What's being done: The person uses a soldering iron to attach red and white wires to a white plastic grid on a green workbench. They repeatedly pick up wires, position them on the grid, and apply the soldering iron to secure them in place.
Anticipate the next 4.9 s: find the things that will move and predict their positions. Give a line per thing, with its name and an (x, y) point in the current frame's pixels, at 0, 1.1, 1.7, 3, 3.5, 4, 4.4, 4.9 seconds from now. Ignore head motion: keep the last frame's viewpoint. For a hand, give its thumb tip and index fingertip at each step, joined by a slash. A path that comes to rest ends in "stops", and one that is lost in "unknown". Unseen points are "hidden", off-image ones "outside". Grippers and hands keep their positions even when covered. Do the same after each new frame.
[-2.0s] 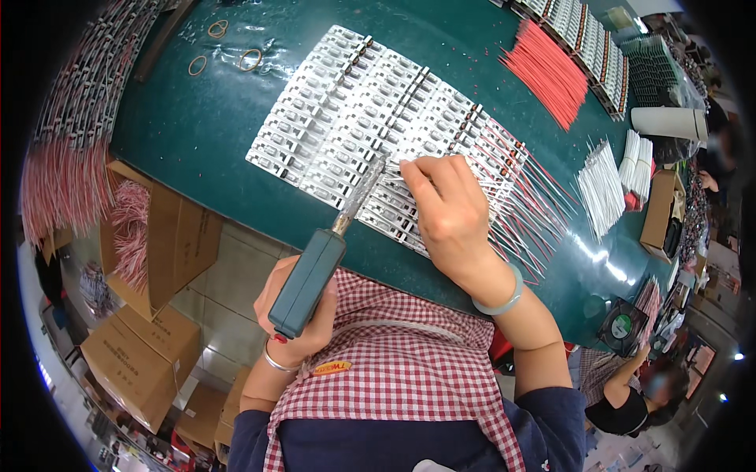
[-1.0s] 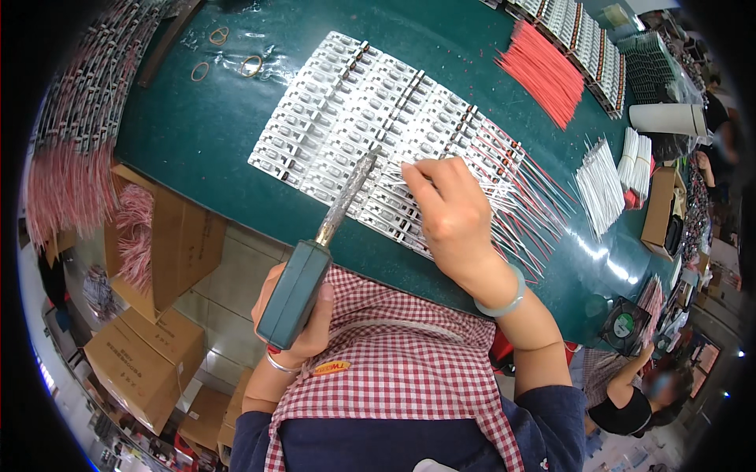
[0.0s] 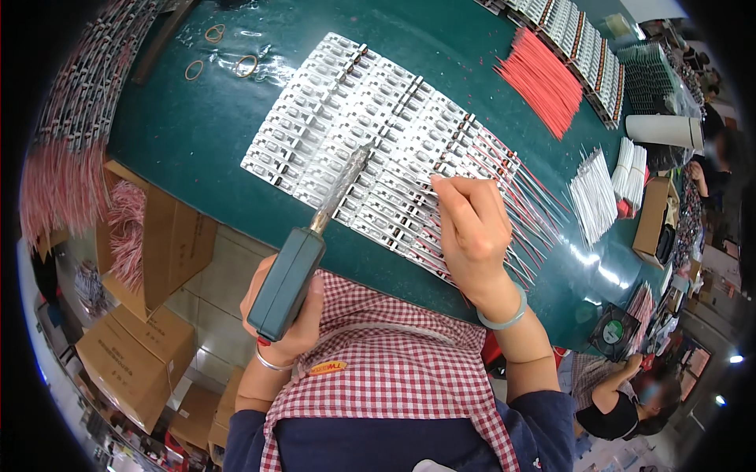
green soldering gun: (299, 255) (313, 253) (304, 247) (304, 236) (292, 231) (262, 212) (281, 223) (320, 237)
small bunch of white wires: (437, 184) (434, 185) (454, 199) (458, 172) (513, 137) (517, 123) (416, 147) (409, 160)
left hand: (312, 282)/(301, 264) (323, 279)/(315, 265) (316, 281)/(305, 262) (319, 270)/(302, 247) (312, 266)/(297, 242) (268, 257)/(276, 226) (303, 270)/(285, 229) (332, 273)/(319, 254)
right hand: (447, 202)/(440, 179) (440, 204)/(436, 180) (463, 203)/(458, 176) (453, 186)/(454, 155) (527, 163)/(518, 133) (529, 141)/(521, 131) (433, 165)/(421, 147) (421, 181)/(415, 156)

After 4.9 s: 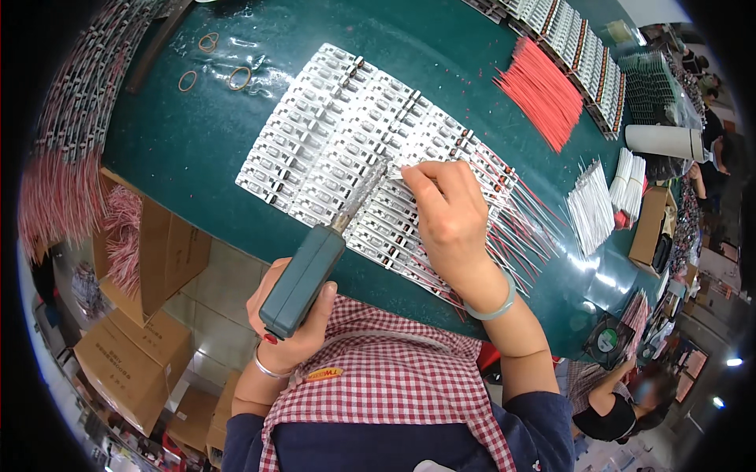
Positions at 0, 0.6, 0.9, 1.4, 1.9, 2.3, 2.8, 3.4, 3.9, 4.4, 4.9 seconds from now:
green soldering gun: (317, 251) (325, 253) (313, 256) (317, 241) (330, 237) (332, 239) (319, 240) (331, 238) (311, 245) (324, 238) (273, 218)
left hand: (328, 287)/(315, 268) (331, 283)/(319, 272) (324, 290)/(314, 273) (327, 279)/(317, 259) (333, 275)/(322, 258) (334, 276)/(325, 265) (327, 278)/(318, 261) (331, 274)/(324, 263) (323, 280)/(312, 265) (328, 276)/(317, 261) (316, 270)/(285, 227)

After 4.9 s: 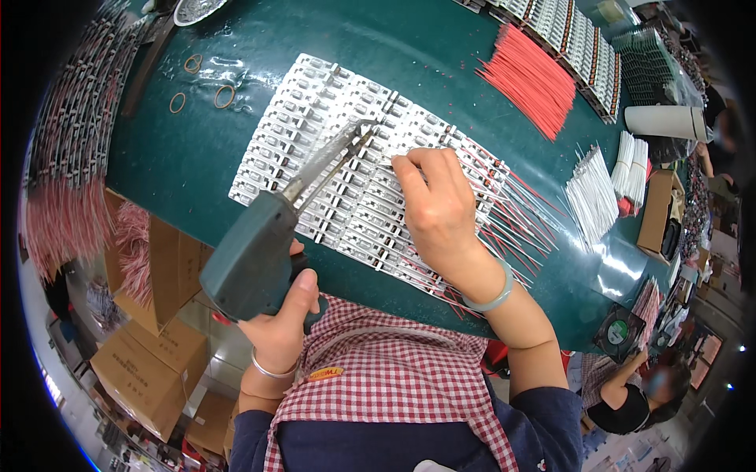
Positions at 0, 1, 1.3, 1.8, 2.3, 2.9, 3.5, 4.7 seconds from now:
green soldering gun: (266, 227) (327, 230) (310, 238) (314, 233) (331, 217) (312, 224) (327, 206) (339, 203)
small bunch of white wires: (398, 162) (399, 152) (398, 152) (401, 149) (402, 142) (402, 142) (410, 133) (405, 133)
left hand: (309, 274)/(278, 234) (328, 272)/(321, 259) (320, 277)/(311, 263) (323, 274)/(313, 255) (330, 262)/(324, 247) (324, 266)/(316, 247) (330, 253)/(321, 234) (332, 249)/(327, 234)
right hand: (410, 185)/(403, 161) (414, 175)/(407, 151) (412, 174)/(406, 151) (417, 170)/(409, 147) (415, 167)/(409, 142) (415, 167)/(409, 143) (424, 156)/(415, 134) (419, 156)/(412, 134)

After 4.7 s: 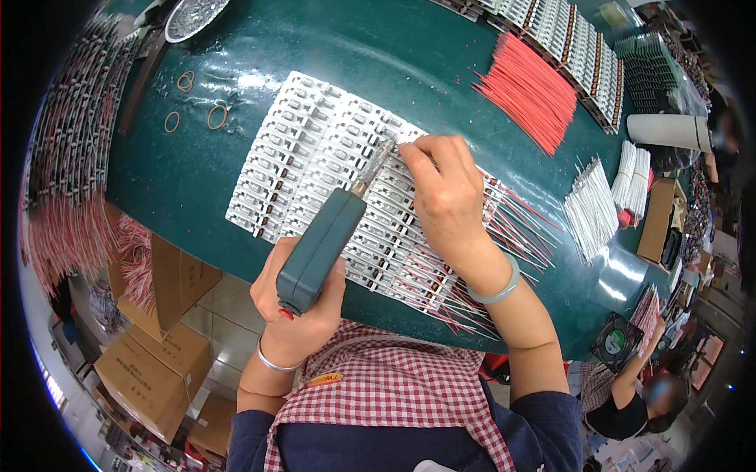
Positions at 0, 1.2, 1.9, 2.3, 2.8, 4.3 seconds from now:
green soldering gun: (337, 219) (328, 206) (303, 211) (270, 208) (264, 195) (232, 200)
small bunch of white wires: (403, 147) (412, 139) (409, 139) (428, 140) (576, 180) hidden
left hand: (331, 264)/(325, 250) (336, 255)/(321, 235) (324, 261)/(304, 236) (309, 261)/(282, 224) (295, 265)/(266, 209) (264, 255)/(247, 212)
right hand: (417, 170)/(409, 149) (428, 162)/(419, 143) (421, 162)/(415, 142) (445, 162)/(440, 148) (566, 185)/(570, 180) (469, 121)/(462, 113)

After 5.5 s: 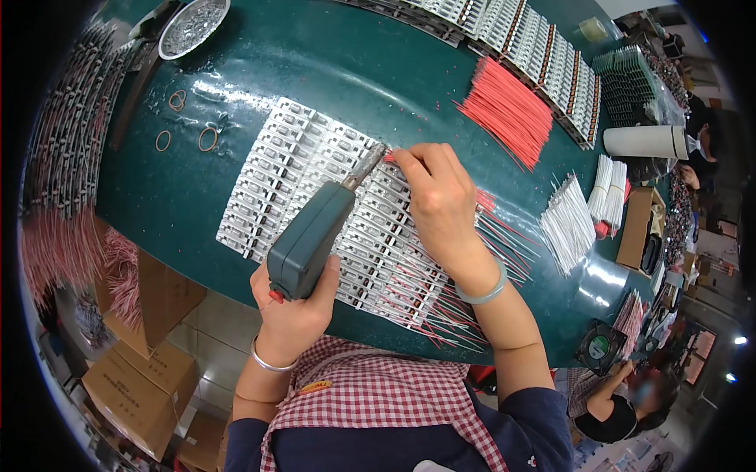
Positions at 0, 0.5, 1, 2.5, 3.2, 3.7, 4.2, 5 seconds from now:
green soldering gun: (326, 211) (320, 213) (305, 218) (307, 232) (317, 235) (300, 238) (301, 244) (316, 246)
small bunch of red wires: (399, 160) (399, 161) (405, 160) (394, 171) (388, 181) (387, 179) (384, 187) (384, 187)
left hand: (337, 261)/(326, 251) (334, 264)/(321, 253) (326, 268)/(310, 251) (322, 281)/(310, 270) (323, 280)/(310, 264) (317, 284)/(305, 275) stops
right hand: (409, 174)/(403, 155) (409, 174)/(402, 156) (414, 174)/(410, 156) (404, 186)/(399, 168) (398, 195)/(393, 176) (397, 192)/(392, 178) (398, 204)/(390, 186) (394, 200)/(389, 186)

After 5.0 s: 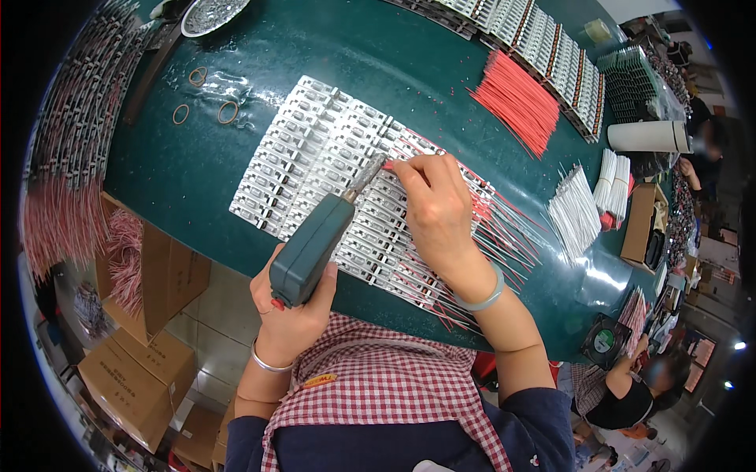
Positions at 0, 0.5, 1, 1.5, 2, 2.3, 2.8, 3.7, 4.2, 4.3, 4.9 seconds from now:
green soldering gun: (327, 222) (309, 229) (314, 233) (315, 237) (323, 232) (312, 234) (307, 236) (313, 241) (306, 243) (306, 243) (313, 234)
small bunch of red wires: (397, 168) (396, 169) (392, 177) (390, 178) (392, 176) (390, 176) (397, 174) (389, 187) (389, 188) (389, 187) (393, 177)
left hand: (329, 266)/(319, 254) (323, 275)/(312, 264) (323, 276)/(311, 263) (321, 275)/(311, 267) (326, 276)/(317, 264) (321, 277)/(312, 267) (322, 282)/(308, 273) (319, 285)/(308, 273) (317, 284)/(308, 276) (318, 284)/(307, 275) (323, 277)/(311, 267)
right hand: (406, 181)/(402, 166) (408, 185)/(404, 168) (405, 191)/(395, 175) (402, 193)/(395, 174) (403, 191)/(397, 174) (400, 189)/(396, 178) (413, 190)/(405, 172) (403, 203)/(395, 186) (402, 203)/(396, 186) (402, 203)/(396, 186) (405, 194)/(400, 175)

